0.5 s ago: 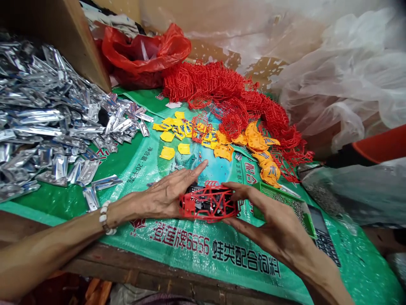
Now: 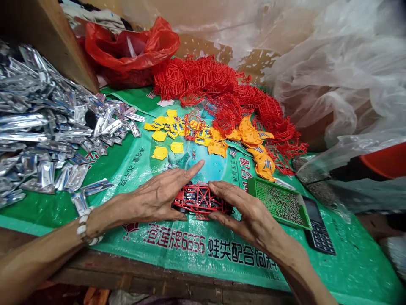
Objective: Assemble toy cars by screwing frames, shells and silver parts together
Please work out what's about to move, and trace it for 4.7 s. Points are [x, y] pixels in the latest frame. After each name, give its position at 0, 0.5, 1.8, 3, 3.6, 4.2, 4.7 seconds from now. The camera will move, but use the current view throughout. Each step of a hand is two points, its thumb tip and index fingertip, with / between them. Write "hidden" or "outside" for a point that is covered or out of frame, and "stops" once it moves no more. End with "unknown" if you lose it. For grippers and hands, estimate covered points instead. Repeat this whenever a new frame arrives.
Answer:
red toy car frame: [200, 200] [210, 201] [211, 202] [219, 203] [209, 201] [211, 210] [207, 208]
black toy car chassis: [200, 201] [212, 203] [213, 204] [218, 207] [211, 203] [213, 211] [208, 210]
yellow car shell with blue stripes: [177, 147] [177, 147] [177, 147] hidden [221, 174] [204, 198] [204, 198]
left hand: [186, 218]/[201, 166] [205, 221]/[211, 187] [196, 207]/[214, 185] [210, 218]/[211, 194] [209, 218]/[208, 165] [205, 218]/[212, 162] [209, 210]/[212, 188]
right hand: [214, 217]/[208, 188] [221, 219]/[223, 185] [215, 223]/[219, 182] [172, 154]/[175, 152] [228, 175]/[233, 182] [211, 193]/[214, 204] [211, 192]/[216, 205]

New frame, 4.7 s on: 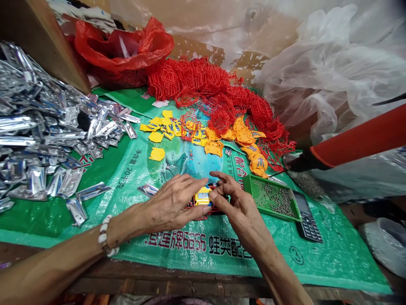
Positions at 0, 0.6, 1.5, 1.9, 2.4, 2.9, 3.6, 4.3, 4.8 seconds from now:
red toy car frame: [206, 207] [216, 202] [215, 201] [216, 202] [214, 204] [213, 203] [209, 207] [236, 210] [234, 212]
black toy car chassis: [208, 208] [217, 204] [216, 203] [217, 204] [216, 206] [215, 205] [210, 209] [238, 212] [235, 214]
yellow car shell with blue stripes: [203, 197] [202, 199] [204, 197] [204, 198] [203, 199] [205, 197] [200, 201] [226, 204] [226, 206]
left hand: [209, 208]/[210, 187] [205, 210]/[208, 194] [208, 211]/[208, 189] [201, 215]/[206, 189] [199, 210]/[206, 186] [202, 209]/[207, 190] [191, 214]/[199, 189] [223, 214]/[234, 189] [224, 215]/[228, 200]
right hand: [210, 190]/[215, 203] [206, 207]/[206, 191] [207, 207]/[206, 190] [208, 207]/[206, 191] [205, 209]/[205, 194] [207, 209]/[208, 189] [203, 209]/[202, 194] [229, 215]/[228, 196] [228, 218]/[227, 195]

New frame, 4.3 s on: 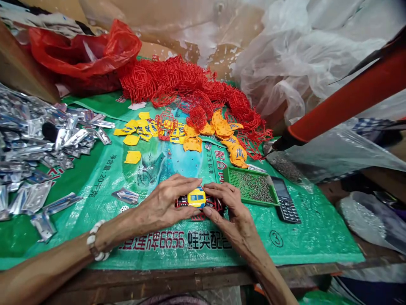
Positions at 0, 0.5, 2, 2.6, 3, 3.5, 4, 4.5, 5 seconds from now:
red toy car frame: [210, 203] [208, 205] [190, 205] [208, 203] [213, 202] stops
black toy car chassis: [211, 205] [209, 207] [193, 208] [209, 205] [215, 203] [215, 206] stops
orange electric screwdriver: [349, 97] [349, 97] [349, 97] [349, 97] [349, 97] [403, 70] outside [391, 107] [387, 116]
left hand: [198, 209]/[207, 183] [199, 210]/[204, 194] [196, 224]/[197, 178] [201, 220]/[205, 189] [197, 209]/[205, 202] [200, 209]/[206, 204] [196, 208]/[203, 206] [198, 209]/[203, 203] [196, 207]/[203, 202]
right hand: [204, 209]/[202, 191] [202, 212]/[200, 190] [205, 212]/[199, 193] [202, 212]/[199, 194] [216, 207]/[217, 184] [364, 67]/[382, 63] [335, 109]/[324, 108] [302, 123]/[293, 125] [304, 129]/[297, 130]

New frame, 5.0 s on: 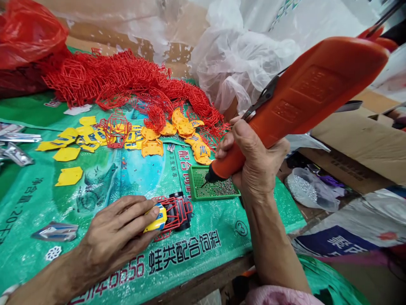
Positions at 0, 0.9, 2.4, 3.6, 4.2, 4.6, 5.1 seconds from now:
left hand: [153, 223]/[160, 215] [155, 223]/[160, 215] [164, 233]/[166, 210] [162, 222]/[164, 212] [162, 219]/[166, 211] [161, 221]/[164, 211] [163, 223]/[165, 210]

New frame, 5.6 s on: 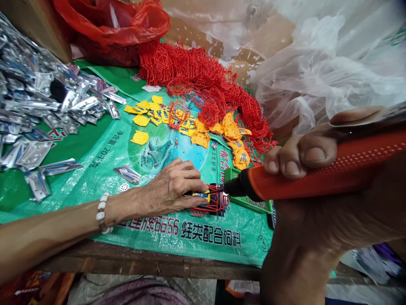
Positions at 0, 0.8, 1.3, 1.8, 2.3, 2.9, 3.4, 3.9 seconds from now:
red toy car frame: [214, 200] [213, 201] [214, 203] [213, 201] [212, 201] [213, 202] [212, 202] [199, 199]
black toy car chassis: [214, 203] [214, 204] [214, 206] [213, 204] [212, 204] [213, 205] [213, 205] [198, 203]
orange electric screwdriver: [336, 164] [333, 168] hidden [364, 167] [355, 169] [351, 178] [346, 176] outside
left hand: [208, 201]/[206, 194] [208, 206]/[207, 193] [207, 207]/[206, 194] [212, 205]/[213, 188] [208, 203]/[209, 196] [209, 204]/[214, 192] [207, 200]/[211, 198] [198, 165]/[195, 173]

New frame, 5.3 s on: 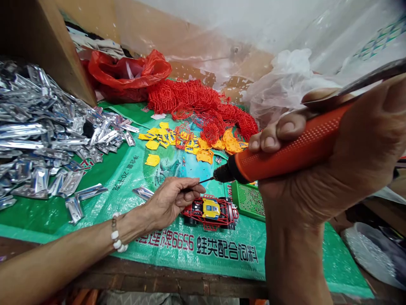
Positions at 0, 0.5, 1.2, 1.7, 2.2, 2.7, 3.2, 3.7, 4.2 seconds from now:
red toy car frame: [210, 212] [220, 213] [219, 213] [219, 213] [219, 213] [220, 214] [221, 213] [227, 229] [227, 228]
black toy car chassis: [210, 216] [221, 216] [221, 216] [220, 217] [220, 217] [220, 218] [221, 217] [229, 231] [230, 231]
yellow car shell with blue stripes: [211, 208] [212, 211] [215, 209] [214, 209] [214, 209] [215, 210] [215, 209] [219, 230] [219, 228]
orange electric screwdriver: [317, 141] [323, 166] [308, 164] [284, 160] [275, 162] [257, 162] [272, 151] [289, 125] [274, 119]
left hand: [196, 181]/[200, 188] [216, 224]/[214, 209] [213, 221]/[215, 194] [216, 221]/[217, 190] [214, 222]/[216, 193] [219, 224]/[218, 195] [221, 226]/[218, 194] [218, 243]/[228, 219] [219, 245]/[228, 225]

